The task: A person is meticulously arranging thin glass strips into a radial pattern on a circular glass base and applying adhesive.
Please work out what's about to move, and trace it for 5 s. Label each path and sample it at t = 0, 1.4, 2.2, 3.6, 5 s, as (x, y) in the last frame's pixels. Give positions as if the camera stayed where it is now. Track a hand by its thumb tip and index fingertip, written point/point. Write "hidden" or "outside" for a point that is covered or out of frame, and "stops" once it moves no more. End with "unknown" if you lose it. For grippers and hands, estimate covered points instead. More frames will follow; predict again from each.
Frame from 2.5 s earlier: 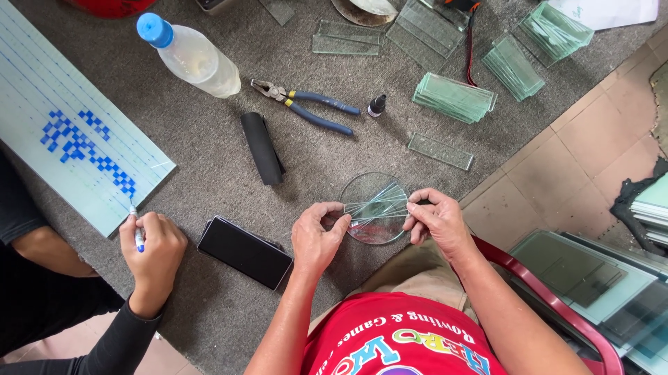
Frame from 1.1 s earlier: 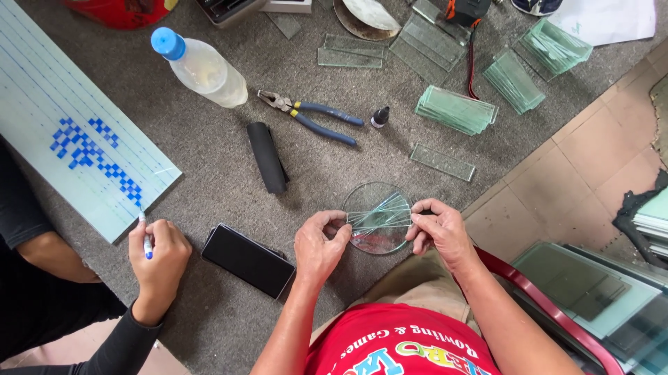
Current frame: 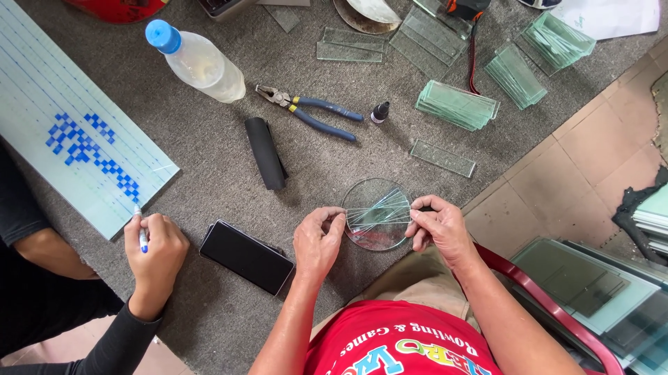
left hand: (341, 217)/(344, 213) (350, 221)/(345, 214) (341, 211)/(345, 211) (341, 272)/(329, 259) (373, 218)/(349, 219)
right hand: (411, 211)/(413, 207) (411, 214)/(412, 207) (414, 212)/(414, 206) (450, 206)/(452, 211) (416, 206)/(414, 211)

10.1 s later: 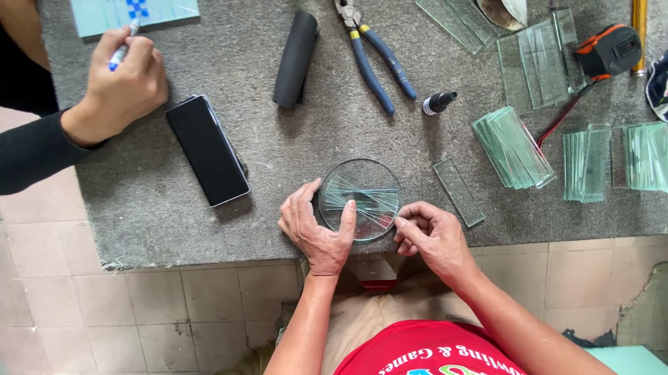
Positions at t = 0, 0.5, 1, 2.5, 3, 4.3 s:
left hand: (352, 202)/(321, 182) (331, 223)/(306, 197) (319, 212)/(318, 180) (318, 228)/(325, 180) stops
right hand: (397, 220)/(395, 220) (415, 225)/(412, 224) (408, 227)/(405, 220) (394, 231)/(397, 212) stops

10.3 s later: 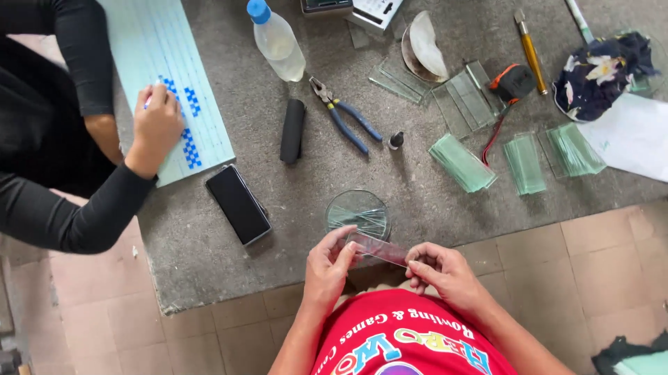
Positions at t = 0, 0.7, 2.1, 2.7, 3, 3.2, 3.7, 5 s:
thin clear glass strip: (378, 249) (357, 231) stops
left hand: (354, 247)/(357, 232) (330, 210)/(340, 204) (328, 208)/(340, 201) stops
right hand: (411, 266)/(409, 269) (378, 254)/(372, 257) (378, 247)/(374, 251) stops

